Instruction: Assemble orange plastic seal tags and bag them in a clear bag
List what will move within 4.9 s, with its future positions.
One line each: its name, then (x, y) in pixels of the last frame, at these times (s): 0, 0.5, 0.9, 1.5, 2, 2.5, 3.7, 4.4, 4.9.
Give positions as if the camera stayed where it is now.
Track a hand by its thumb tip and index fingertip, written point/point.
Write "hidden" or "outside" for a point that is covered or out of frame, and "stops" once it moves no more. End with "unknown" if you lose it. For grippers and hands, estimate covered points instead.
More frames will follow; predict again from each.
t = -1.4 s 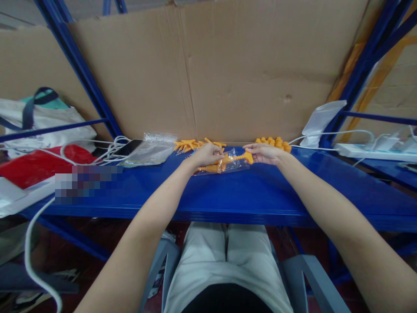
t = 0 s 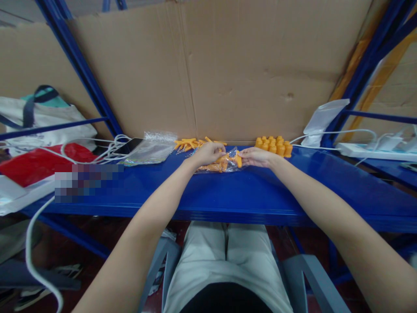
clear plastic bag of orange parts: (218, 163) (218, 162) (216, 163) (212, 163) (209, 163) (210, 163) (217, 167) (228, 168) (232, 171)
left hand: (224, 154)/(223, 156) (223, 155)/(223, 158) (224, 154)/(223, 157) (202, 153)/(194, 161) (211, 154)/(197, 168) (212, 155)/(199, 167) (217, 159)/(215, 146) (232, 159)/(222, 160) (224, 154)/(217, 161)
right hand: (237, 156)/(236, 156) (233, 157)/(235, 161) (229, 158)/(232, 158) (227, 164)/(230, 164) (223, 163)/(231, 167) (229, 168)/(232, 168) (240, 154)/(245, 157) (246, 145)/(253, 155) (241, 155)/(250, 160)

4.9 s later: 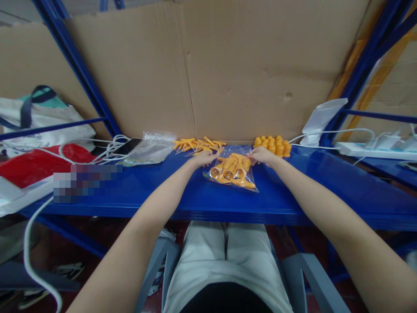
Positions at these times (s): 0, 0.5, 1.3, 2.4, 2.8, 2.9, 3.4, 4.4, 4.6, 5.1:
left hand: (223, 153)/(216, 161) (225, 151)/(220, 156) (219, 155)/(217, 157) (217, 159)/(220, 155) (215, 161)/(218, 158) (216, 161)/(218, 159) (216, 161)/(219, 160) (226, 158)/(222, 161) (229, 156)/(224, 161) (235, 156)/(225, 162)
right hand: (241, 154)/(249, 159) (245, 153)/(248, 159) (243, 154)/(247, 158) (242, 160)/(242, 157) (246, 160)/(243, 157) (248, 159)/(244, 157) (252, 157)/(249, 157) (250, 151)/(246, 157) (248, 151)/(243, 156) (239, 156)/(241, 156)

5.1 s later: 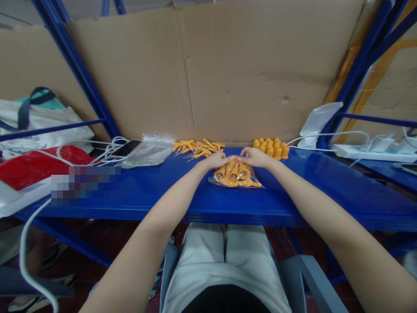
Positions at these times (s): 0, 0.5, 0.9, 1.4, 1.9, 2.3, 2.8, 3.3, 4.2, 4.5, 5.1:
left hand: (234, 158)/(224, 164) (233, 157)/(233, 154) (228, 160)/(234, 160) (230, 162)/(236, 162) (228, 159)/(235, 159) (225, 155)/(231, 154) (225, 155)/(229, 149) (227, 160)/(231, 156) (226, 158)/(231, 157) (228, 156)/(232, 158) (233, 160)/(238, 155)
right hand: (237, 158)/(240, 157) (240, 157)/(234, 157) (243, 158)/(235, 161) (244, 156)/(238, 159) (244, 157)/(237, 158) (244, 154)/(235, 156) (243, 153)/(236, 146) (245, 151)/(242, 139) (246, 158)/(237, 158) (237, 158)/(233, 150) (236, 159)/(232, 152)

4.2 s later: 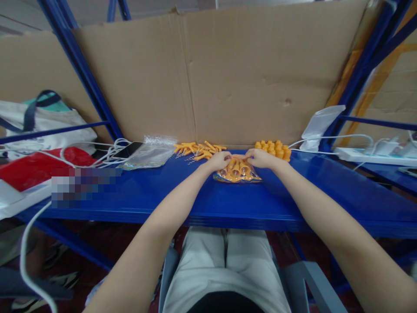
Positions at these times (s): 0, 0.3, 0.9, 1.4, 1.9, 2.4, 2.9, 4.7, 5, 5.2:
clear plastic bag of orange parts: (237, 170) (237, 170) (237, 172) (238, 171) (238, 172) (239, 178) (242, 179) (323, 143) (324, 152) (325, 155)
left hand: (227, 161)/(232, 160) (230, 158)/(233, 160) (235, 163)/(240, 158) (234, 163)/(239, 162) (234, 163)/(244, 164) (237, 169)/(248, 169) (237, 164)/(246, 170) (216, 151)/(220, 144) (216, 153)/(221, 145) (219, 154)/(223, 146)
right hand: (247, 160)/(238, 161) (238, 160)/(235, 153) (237, 162)/(233, 155) (249, 152)/(243, 151) (241, 164)/(241, 161) (244, 156)/(247, 165) (243, 151)/(245, 157) (341, 147)/(334, 143) (345, 157)/(344, 156) (340, 157)/(347, 160)

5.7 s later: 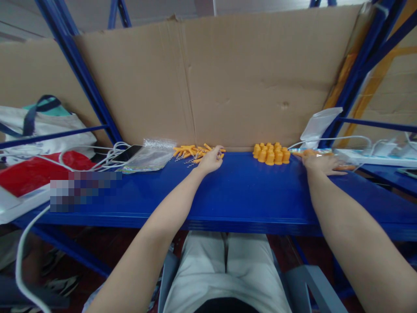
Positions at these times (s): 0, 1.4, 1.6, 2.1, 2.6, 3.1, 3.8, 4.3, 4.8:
orange stem with metal spiral: hidden hidden hidden hidden hidden hidden hidden (200, 157) (209, 164)
left hand: (219, 159)/(224, 150) (222, 162)/(227, 153) (222, 162)/(227, 154) (223, 163)/(229, 156) (224, 165)/(228, 162) (224, 168)/(227, 165) (204, 163)/(205, 158) (208, 158)/(207, 155) (213, 158)/(213, 152)

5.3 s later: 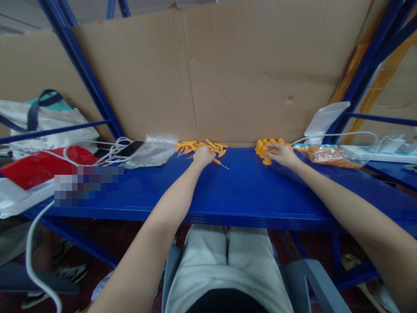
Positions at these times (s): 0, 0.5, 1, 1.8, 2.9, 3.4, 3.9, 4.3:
orange stem with metal spiral: (218, 163) (220, 155) (223, 155) (226, 155) (225, 154) (231, 156) (231, 155) (230, 152)
orange bell-shaped cap: (267, 161) (260, 160) (247, 154) (244, 156) (243, 156) (243, 157) (243, 155) (242, 153)
left hand: (214, 153)/(209, 154) (211, 150)/(208, 153) (213, 148)/(211, 150) (220, 158)/(222, 154) (216, 156)/(219, 152) (226, 158)/(229, 148) (221, 159)/(228, 152) (221, 156)/(225, 150)
right hand: (265, 153)/(264, 148) (253, 162)/(260, 162) (245, 158)/(243, 156) (244, 160)/(238, 152) (243, 159)/(239, 155) (242, 159)/(238, 154) (243, 159)/(239, 148) (241, 155)/(242, 151)

